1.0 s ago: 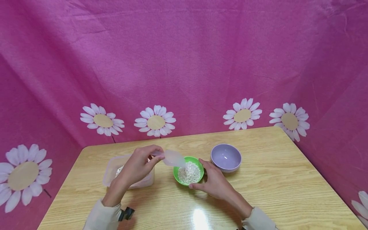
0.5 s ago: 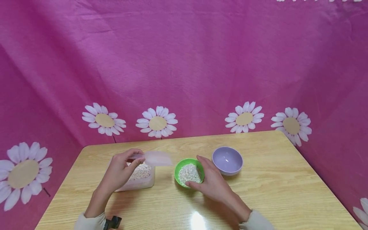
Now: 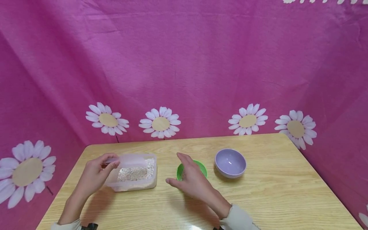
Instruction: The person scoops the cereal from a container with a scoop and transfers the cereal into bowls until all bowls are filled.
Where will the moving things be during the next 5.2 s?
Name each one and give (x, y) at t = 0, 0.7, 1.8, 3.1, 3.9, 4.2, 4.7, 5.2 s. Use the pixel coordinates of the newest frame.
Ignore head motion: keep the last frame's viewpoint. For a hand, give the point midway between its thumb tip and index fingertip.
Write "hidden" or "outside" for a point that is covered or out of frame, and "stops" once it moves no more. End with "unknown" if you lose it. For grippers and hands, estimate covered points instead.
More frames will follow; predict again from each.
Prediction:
translucent plastic scoop: (127, 161) (120, 162) (137, 164) (127, 165) (130, 158) (149, 155) (178, 153) (200, 153)
left hand: (125, 158) (117, 159) (134, 162) (123, 164) (125, 159) (143, 156) (171, 153) (193, 152)
right hand: (175, 163) (155, 168) (155, 167) (161, 167) (184, 161) (198, 160) (219, 157) (232, 158)

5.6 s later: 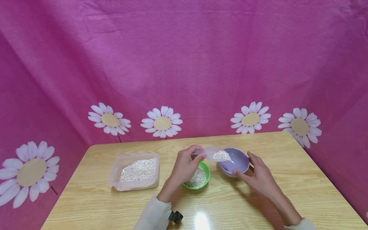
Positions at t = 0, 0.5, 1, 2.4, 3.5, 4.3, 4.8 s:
translucent plastic scoop: (212, 154) (218, 156) (222, 156) (150, 153) (122, 165) (137, 167) (140, 167)
left hand: (207, 152) (212, 153) (217, 150) (145, 154) (121, 162) (137, 164) (141, 166)
right hand: (240, 159) (240, 162) (239, 162) (198, 158) (158, 167) stops

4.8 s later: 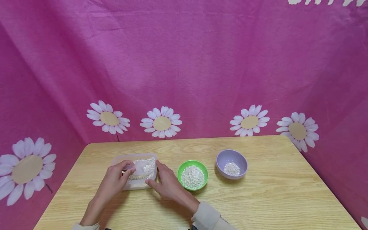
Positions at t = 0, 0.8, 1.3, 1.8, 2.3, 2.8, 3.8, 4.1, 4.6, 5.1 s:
translucent plastic scoop: (139, 167) (129, 163) (125, 162) (145, 158) (169, 154) (189, 154) (213, 156) (216, 157) (220, 160) (221, 154)
left hand: (139, 165) (126, 163) (120, 162) (140, 159) (163, 154) (183, 153) (207, 153) (209, 154) (216, 154) (218, 150)
right hand: (155, 167) (159, 164) (171, 160) (188, 160) (210, 158) (230, 157) (239, 163) stops

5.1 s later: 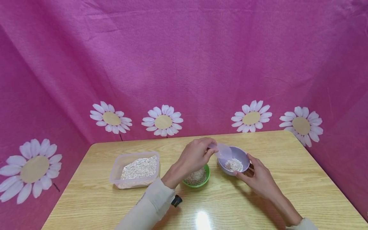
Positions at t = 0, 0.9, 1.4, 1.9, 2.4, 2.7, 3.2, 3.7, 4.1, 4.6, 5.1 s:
translucent plastic scoop: (222, 151) (197, 151) (169, 150) (146, 154) (126, 160) (123, 160) (129, 162) (140, 163) (141, 165) (133, 162) (123, 159)
left hand: (218, 147) (192, 149) (163, 149) (141, 154) (124, 158) (120, 158) (128, 159) (138, 160) (138, 162) (128, 162) (118, 160)
right hand: (240, 161) (237, 154) (208, 154) (182, 160) (166, 164) (160, 165) (158, 165) (156, 165) (157, 165) (162, 164) (172, 158)

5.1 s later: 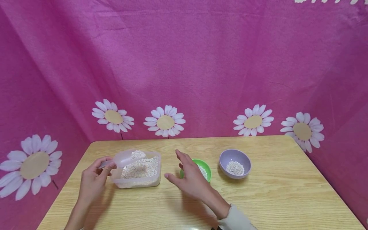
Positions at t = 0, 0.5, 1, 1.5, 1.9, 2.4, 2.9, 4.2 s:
translucent plastic scoop: (125, 158) (150, 152) (179, 152) (201, 153) (211, 154) (218, 157) (222, 150) (160, 152)
left hand: (120, 159) (144, 154) (173, 151) (195, 151) (206, 151) (214, 152) (219, 146) (155, 151)
right hand: (174, 159) (197, 157) (219, 154) (239, 157) (242, 161) (241, 163) (241, 163) (212, 154)

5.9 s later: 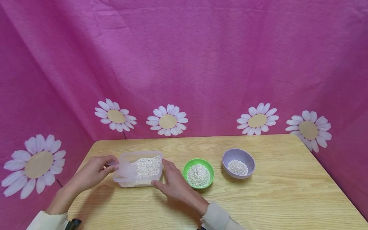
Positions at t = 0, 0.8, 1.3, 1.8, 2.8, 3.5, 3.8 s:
translucent plastic scoop: (123, 169) (142, 171) (144, 171) (137, 165) (136, 157) (166, 149) (180, 148)
left hand: (125, 165) (143, 167) (143, 167) (133, 162) (130, 158) (160, 149) (174, 147)
right hand: (161, 166) (161, 165) (161, 166) (162, 163) (188, 157) (219, 154) (232, 154)

